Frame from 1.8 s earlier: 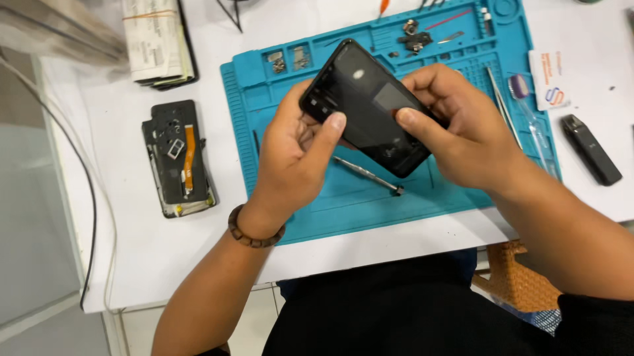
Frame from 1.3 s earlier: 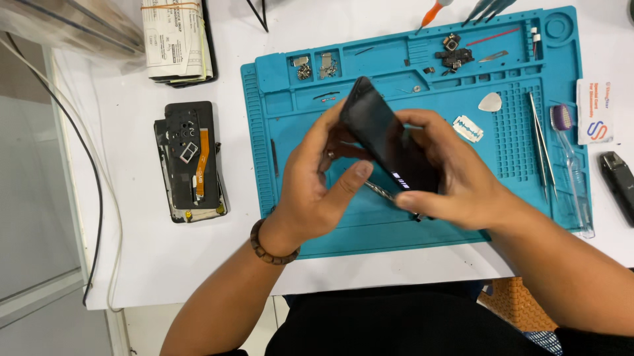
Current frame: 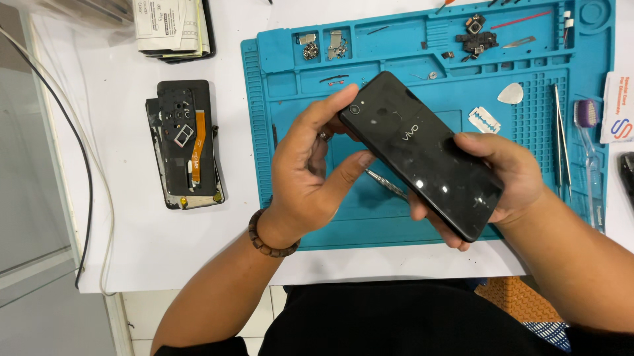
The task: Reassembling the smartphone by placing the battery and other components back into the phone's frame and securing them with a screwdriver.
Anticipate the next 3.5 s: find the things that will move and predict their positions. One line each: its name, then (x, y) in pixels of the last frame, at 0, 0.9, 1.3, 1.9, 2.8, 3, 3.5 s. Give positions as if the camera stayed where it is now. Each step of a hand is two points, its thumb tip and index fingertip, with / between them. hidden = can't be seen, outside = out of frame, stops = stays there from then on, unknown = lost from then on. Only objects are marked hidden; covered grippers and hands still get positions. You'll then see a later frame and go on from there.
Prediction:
black Vivo smartphone: (420, 154) (397, 163) (400, 165) (409, 149) (411, 149) (413, 148) (415, 158)
left hand: (368, 159)/(350, 99) (381, 189)/(358, 111) (403, 188)/(366, 99) (377, 160)/(369, 94) (375, 167)/(369, 100) (374, 168)/(371, 100) (381, 162)/(350, 90)
right hand: (462, 144)/(404, 182) (430, 164)/(403, 189) (436, 194)/(389, 144) (452, 148)/(391, 177) (449, 148)/(389, 173) (453, 145)/(374, 174) (447, 150)/(377, 201)

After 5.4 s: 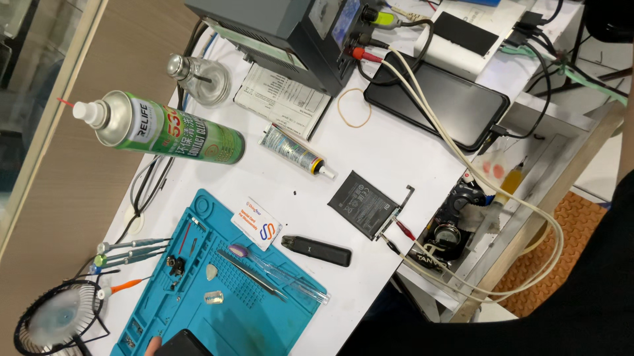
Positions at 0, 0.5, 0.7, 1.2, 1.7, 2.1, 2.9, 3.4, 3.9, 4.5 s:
pink tape dispenser: hidden hidden hidden (317, 245) (231, 329) (233, 324) (239, 323) stops

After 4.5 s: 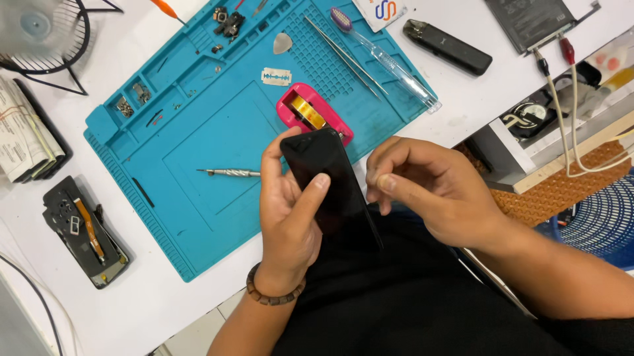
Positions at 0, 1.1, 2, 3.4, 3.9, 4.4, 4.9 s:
black Vivo smartphone: (333, 190) (335, 189) (338, 195) (295, 211) (269, 228) (281, 187) (274, 223)
left hand: (324, 180)/(299, 136) (346, 187)/(306, 136) (353, 192)/(309, 138) (281, 221)/(242, 163) (203, 236)/(226, 162) (263, 228)/(246, 191) (285, 260)/(219, 207)
right hand: (381, 183)/(379, 193) (377, 191)/(378, 197) (367, 194)/(379, 200) (328, 250)/(320, 216) (306, 234)/(305, 244) (327, 215)/(327, 177) (302, 239)/(275, 214)

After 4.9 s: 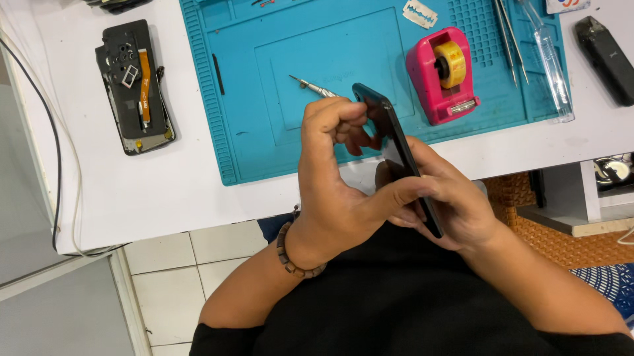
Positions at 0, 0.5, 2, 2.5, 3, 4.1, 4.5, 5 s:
black Vivo smartphone: (398, 158) (394, 164) (383, 150) (429, 146) (437, 128) (280, 18) (271, 36) (273, 52)
pink tape dispenser: (443, 75) (443, 75) (513, 75) hidden hidden hidden hidden hidden
left hand: (426, 195)/(361, 114) (427, 197)/(358, 117) (390, 187)/(349, 104) (434, 179)/(395, 100) (436, 157)/(399, 81) (290, 51)/outside (265, 48)/outside (250, 59)/outside
right hand: (413, 187)/(373, 154) (426, 187)/(376, 157) (508, 123)/(600, 56) unknown

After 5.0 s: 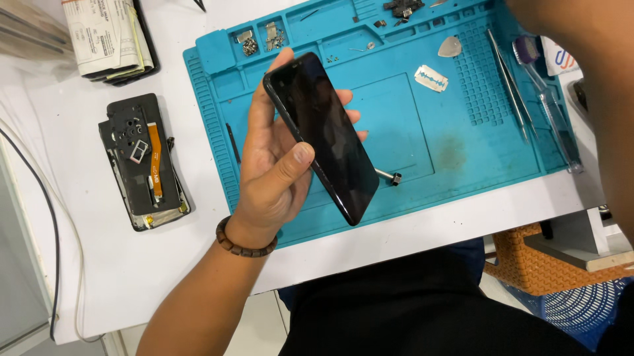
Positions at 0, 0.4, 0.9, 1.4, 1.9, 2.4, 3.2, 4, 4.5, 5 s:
black Vivo smartphone: (323, 136) (334, 135) (351, 140) (354, 145) (354, 146) (360, 149) (342, 119) (347, 83) (342, 86) (345, 80)
white-handled SIM ejector pin: hidden hidden (390, 108) (396, 107) (394, 106) (388, 118) hidden (436, 64) stops
left hand: (310, 154)/(287, 62) (346, 144)/(286, 64) (377, 160)/(320, 77) (385, 163)/(333, 87) (385, 163)/(336, 87) (388, 162)/(346, 86) (346, 136)/(311, 58) (299, 109)/(262, 60) (295, 109)/(270, 72) (291, 93)/(294, 91)
right hand: outside/(526, 15) (535, 3)/outside (381, 109)/(400, 94) (388, 105)/(402, 96) (385, 106)/(399, 97) (380, 114)/(391, 124) (381, 65)/(395, 56) (350, 157)/(374, 59) (346, 153)/(378, 59) (346, 145)/(377, 50)

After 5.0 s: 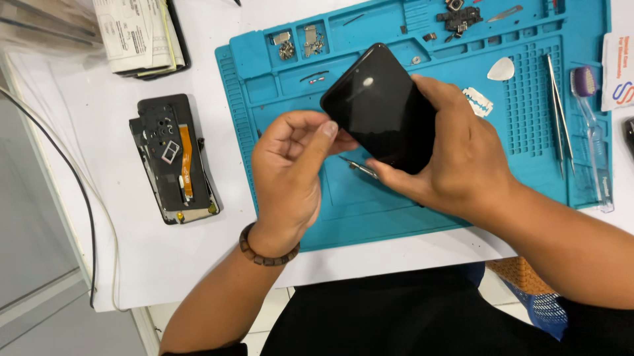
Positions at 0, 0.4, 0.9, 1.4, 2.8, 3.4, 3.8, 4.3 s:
black Vivo smartphone: (382, 111) (391, 111) (429, 126) (436, 121) (436, 138) (420, 149) (421, 140) (420, 140)
SIM card tray: hidden (346, 131) (380, 138) (372, 127) (335, 110) (320, 112) stops
left hand: (330, 131)/(332, 128) (338, 132)/(341, 136) (368, 139)/(368, 147) (355, 135)/(357, 139) (344, 120)/(347, 101) (388, 152)/(394, 100) (384, 147)/(394, 99) (380, 151)/(391, 101)
right hand: (375, 173)/(422, 87) (387, 175)/(433, 91) (408, 182)/(475, 109) (412, 175)/(481, 103) (428, 185)/(440, 117) (411, 203)/(429, 124) (403, 201)/(446, 117) (397, 197)/(453, 116)

